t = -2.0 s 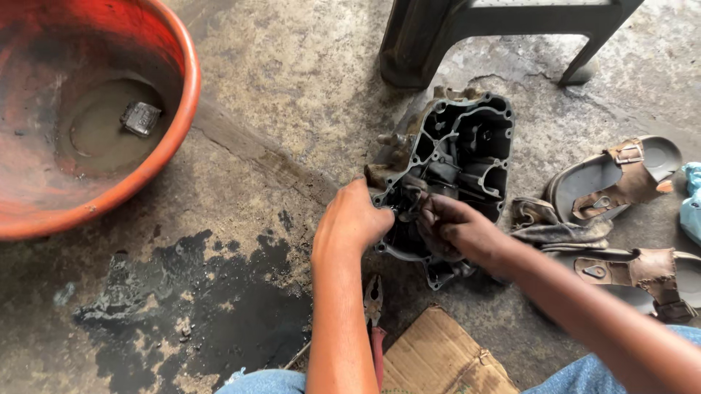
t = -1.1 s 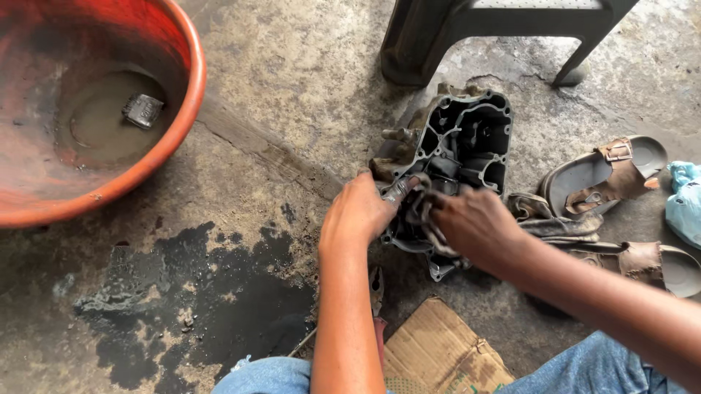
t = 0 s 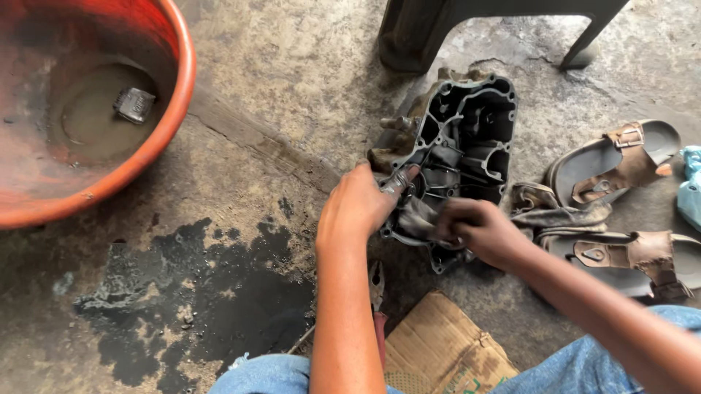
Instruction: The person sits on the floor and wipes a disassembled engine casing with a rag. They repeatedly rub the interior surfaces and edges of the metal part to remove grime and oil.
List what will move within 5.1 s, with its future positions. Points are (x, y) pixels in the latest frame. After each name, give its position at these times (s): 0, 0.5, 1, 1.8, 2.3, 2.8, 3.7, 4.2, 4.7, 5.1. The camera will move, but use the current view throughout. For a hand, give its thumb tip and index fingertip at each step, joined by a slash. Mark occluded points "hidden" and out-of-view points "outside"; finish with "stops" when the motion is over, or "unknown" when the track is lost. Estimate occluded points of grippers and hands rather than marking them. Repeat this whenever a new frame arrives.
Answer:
dirty grey rag: (515, 219) (542, 232) (482, 284) (544, 264) (572, 306) outside (563, 378) (568, 333) outside (519, 327)
dark metal engine casing: (451, 166) (446, 168) (441, 168) (430, 172) (432, 177) stops
left hand: (422, 170)/(386, 172) (421, 171)/(380, 175) (419, 168)/(381, 177) (408, 113)/(356, 103) (626, 330)/(596, 282) outside/(608, 383) outside outside/(521, 310) (553, 322)/(455, 229) (418, 288)/(461, 244)
right hand: (456, 235)/(445, 235) (572, 256)/(581, 221) (508, 274)/(498, 261) (563, 239)/(558, 231) (602, 276)/(588, 258) (627, 329)/(633, 303) (593, 331)/(557, 310) (599, 332)/(560, 308) (568, 374)/(528, 358) (457, 312)/(464, 268)

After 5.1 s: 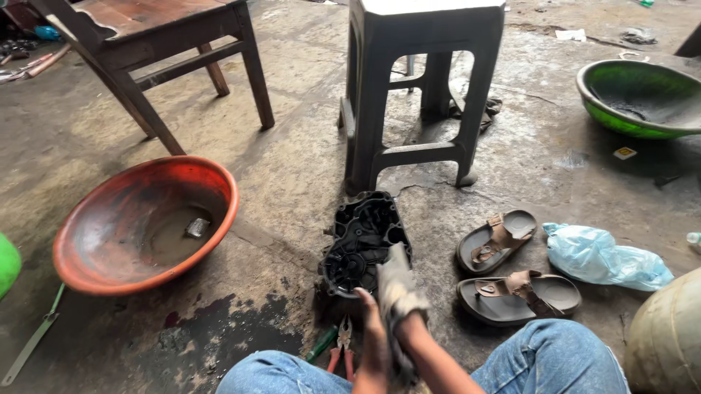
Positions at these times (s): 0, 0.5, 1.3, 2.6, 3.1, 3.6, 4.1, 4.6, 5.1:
dirty grey rag: (400, 295) (435, 292) (382, 298) (390, 289) (390, 287) (388, 283) (389, 269) (387, 268) (375, 264)
left hand: (355, 294)/(386, 275) (386, 280)/(373, 265) (364, 252)/(366, 253) (324, 252)/(304, 249) (324, 252)/(323, 255) stops
right hand: (363, 285)/(370, 269) (456, 255)/(424, 256) (480, 315)/(468, 309) (391, 288)/(375, 271) (372, 269)/(361, 260) (376, 261)/(357, 261) (369, 270)/(356, 269) (371, 272)/(359, 267) (364, 261)/(354, 249)

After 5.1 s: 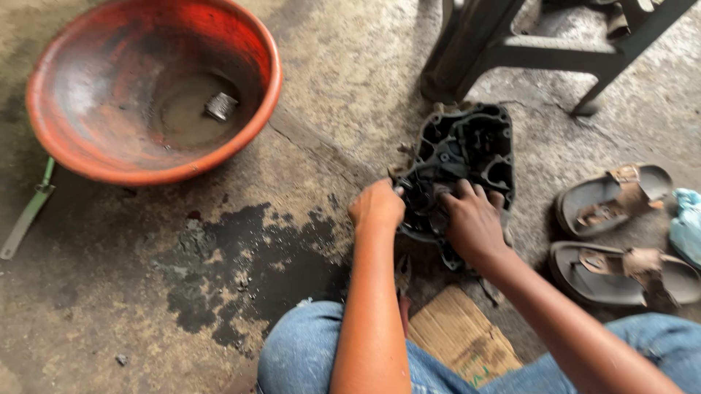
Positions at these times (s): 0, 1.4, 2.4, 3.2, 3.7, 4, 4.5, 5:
dirty grey rag: (466, 224) (467, 222) (526, 272) (509, 269) (482, 275) (504, 254) (480, 237) (470, 236)
left hand: (398, 194)/(394, 190) (398, 193)/(393, 193) (534, 254)/(528, 244) (493, 252)/(472, 246) (511, 231)/(518, 222) (508, 234)/(496, 224) (368, 181)/(359, 185) (393, 174)/(378, 178)
right hand: (451, 217)/(438, 199) (437, 213)/(429, 208) (554, 253)/(550, 239) (578, 248)/(580, 237) (507, 248)/(494, 258) (565, 214)/(545, 197) (445, 226)/(432, 208) (442, 219)/(421, 209)

